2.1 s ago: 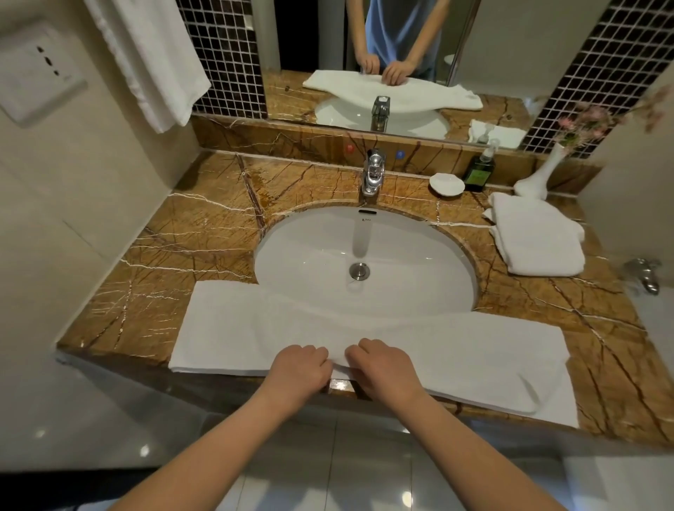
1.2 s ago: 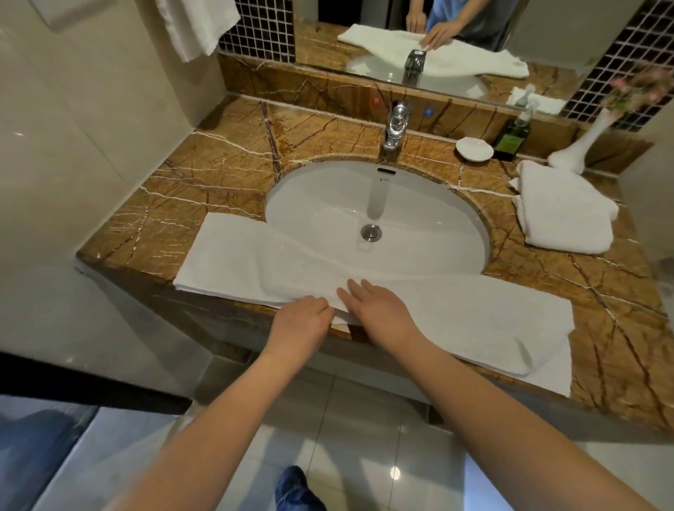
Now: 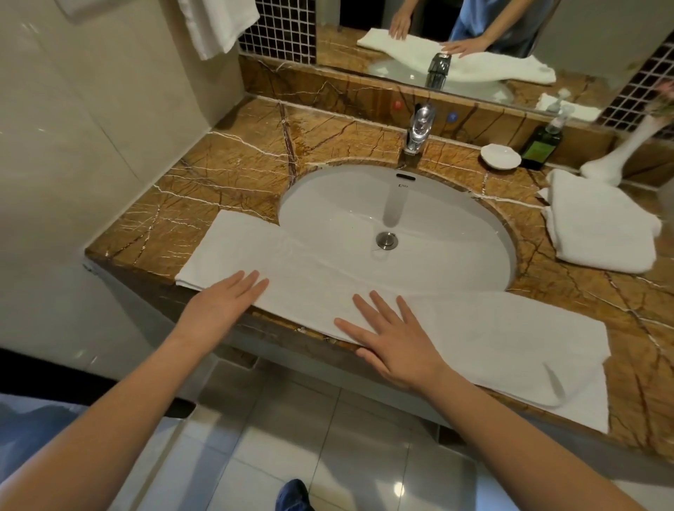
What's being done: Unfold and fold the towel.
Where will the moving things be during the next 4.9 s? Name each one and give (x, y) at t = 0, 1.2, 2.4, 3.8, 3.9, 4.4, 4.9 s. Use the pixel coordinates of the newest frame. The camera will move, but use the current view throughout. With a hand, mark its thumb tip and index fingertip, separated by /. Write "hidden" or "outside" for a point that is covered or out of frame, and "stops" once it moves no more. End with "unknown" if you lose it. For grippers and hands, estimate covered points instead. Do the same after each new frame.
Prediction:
white hand towel: (374, 318) (392, 315) (412, 321) (392, 318) (388, 319) (392, 326) (395, 317)
left hand: (220, 313)/(264, 273) (473, 333)/(470, 306) (405, 271)/(404, 257) (273, 265)/(266, 239) (272, 262)/(265, 240) (360, 276)/(359, 277) (392, 274)/(392, 277)
right hand: (357, 344)/(341, 315) (528, 348)/(528, 317) (529, 338)/(521, 311) (347, 297)/(352, 273) (352, 296)/(358, 279) (429, 351)/(432, 357) (399, 351)/(400, 367)

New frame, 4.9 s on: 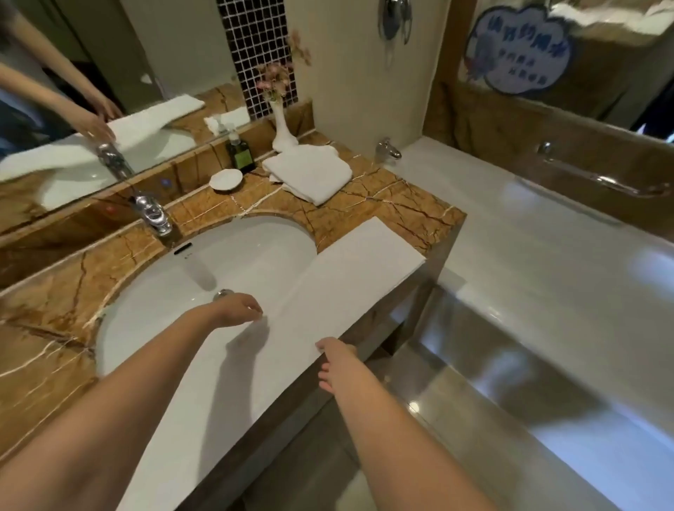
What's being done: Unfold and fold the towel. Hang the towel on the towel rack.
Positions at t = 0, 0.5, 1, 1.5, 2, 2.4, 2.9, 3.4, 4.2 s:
white hand towel: (288, 335) (282, 344) (274, 326) (275, 314) (302, 286) (294, 221) (250, 175) (176, 175) outside
left hand: (255, 316)/(257, 317) (257, 322)/(258, 320) (252, 304)/(246, 307) (252, 262)/(247, 269) (252, 200)/(251, 207) (223, 146)/(228, 154) (150, 97)/(143, 98) (2, 75)/(5, 79) outside
right hand: (312, 349)/(323, 354) (306, 358)/(313, 362) (297, 341)/(305, 343) (320, 282)/(327, 282) (353, 188)/(358, 196) (342, 127)/(353, 122) (296, 94)/(286, 79) (178, 47)/(173, 43) outside

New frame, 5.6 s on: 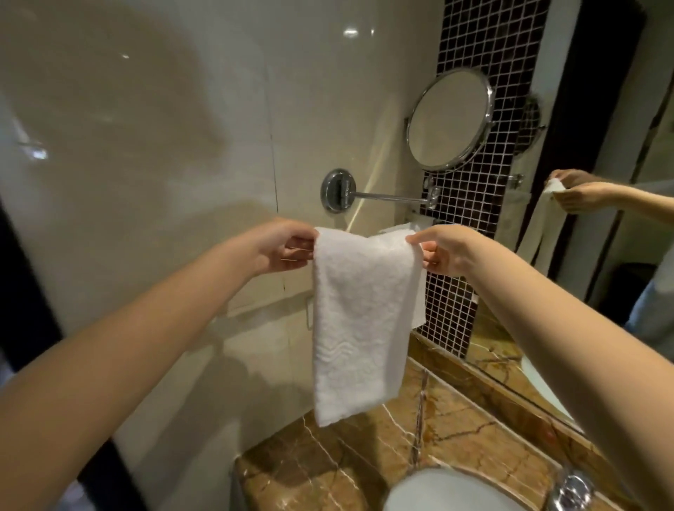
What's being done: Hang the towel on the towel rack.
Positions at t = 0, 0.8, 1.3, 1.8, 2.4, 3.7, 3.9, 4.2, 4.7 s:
white hand towel: (363, 319) (327, 225) (299, 178) (290, 164) (294, 215) (301, 290) (299, 296) (297, 306) (301, 316)
left hand: (318, 240)/(319, 240) (264, 110)/(265, 108) (239, 37)/(237, 39) (222, 16)/(227, 28) (239, 105)/(239, 109) (253, 212)/(252, 212) (255, 222)/(255, 222) (254, 234)/(250, 235) (253, 256)/(244, 258)
right hand: (404, 244)/(405, 241) (366, 121)/(369, 118) (345, 68)/(346, 66) (330, 54)/(332, 51) (329, 123)/(329, 122) (327, 212)/(329, 213) (328, 221)/(330, 221) (327, 235)/(329, 232) (328, 246)/(330, 243)

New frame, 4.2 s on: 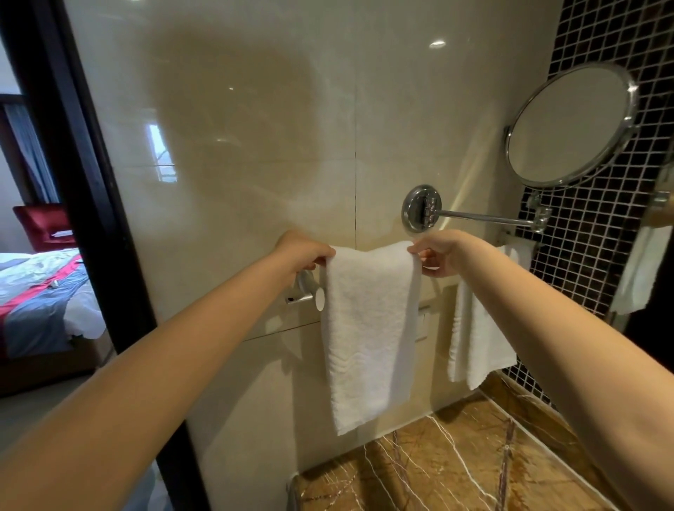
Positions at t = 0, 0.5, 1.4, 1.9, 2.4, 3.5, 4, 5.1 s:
white hand towel: (371, 332) (374, 344) (372, 355) (373, 351) (374, 351) (378, 359) (381, 363) (391, 379)
left hand: (332, 253)/(329, 254) (330, 276)/(321, 277) (335, 285)/(333, 286) (342, 328)/(333, 328) (358, 318)/(344, 321) (352, 343)/(329, 333) (357, 363)/(351, 363) (374, 423)/(372, 420)
right hand: (407, 257)/(410, 254) (407, 269)/(410, 266) (413, 281)/(418, 278) (409, 296)/(407, 293) (413, 301)/(407, 292) (404, 328)/(412, 322) (408, 350)/(407, 349) (426, 398)/(425, 397)

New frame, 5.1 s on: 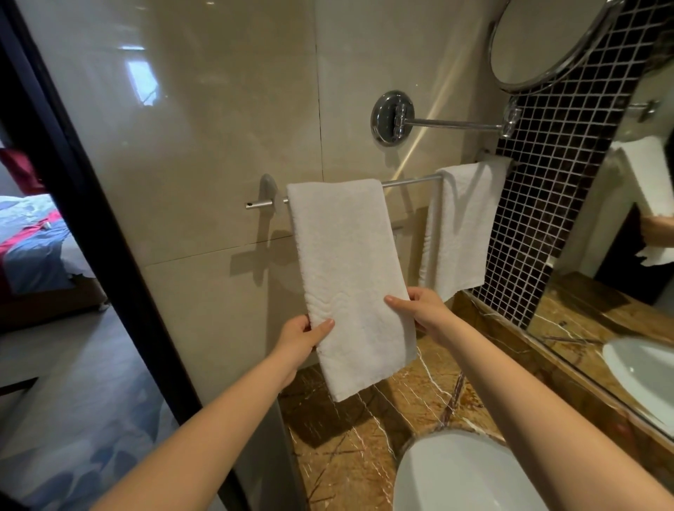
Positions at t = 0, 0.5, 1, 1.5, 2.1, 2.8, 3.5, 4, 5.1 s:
white hand towel: (351, 284) (351, 289) (352, 289) (348, 288) (347, 287) (344, 284) (340, 277) (336, 276) (340, 267)
left hand: (332, 321)/(332, 319) (343, 361)/(334, 347) (337, 373)/(320, 360) (339, 376)/(322, 354) (338, 380)/(328, 367) (333, 382)/(328, 368) (318, 353)/(310, 333) (268, 204)/(279, 179) (294, 200)/(294, 191)
right hand: (382, 300)/(383, 301) (384, 329)/(387, 326) (397, 342)/(406, 333) (393, 350)/(393, 347) (400, 356)/(399, 351) (389, 360)/(393, 354) (331, 374)/(327, 375) (329, 361)/(329, 368) (334, 358)/(334, 365)

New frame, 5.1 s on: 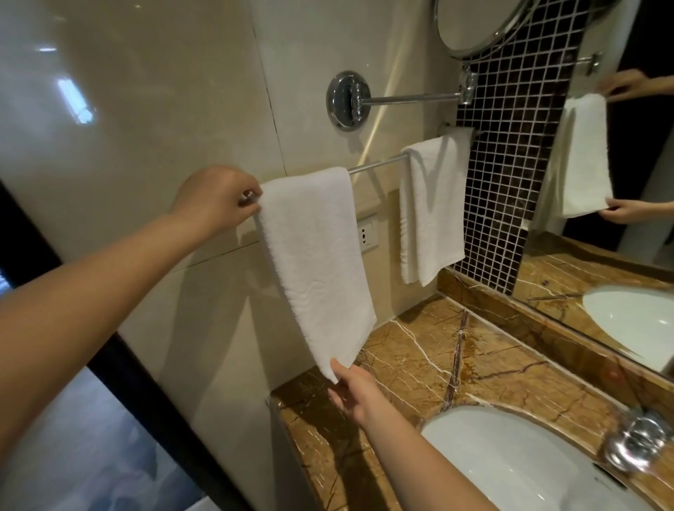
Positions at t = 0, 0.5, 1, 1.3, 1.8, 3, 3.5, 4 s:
white hand towel: (319, 263) (324, 261) (334, 257) (340, 254) (356, 247) (383, 233) (380, 228) (371, 235)
left hand: (257, 200)/(257, 191) (266, 195)/(266, 187) (280, 193)/(279, 185) (287, 191)/(287, 185) (307, 184)/(307, 176) (337, 175)/(339, 170) (342, 189)/(340, 170) (330, 138)/(320, 122)
right hand: (328, 360)/(330, 366) (331, 355)/(335, 360) (344, 347)/(346, 355) (348, 344)/(349, 353) (366, 341)/(367, 344) (389, 324)/(390, 329) (409, 307)/(411, 315) (392, 160)/(405, 161)

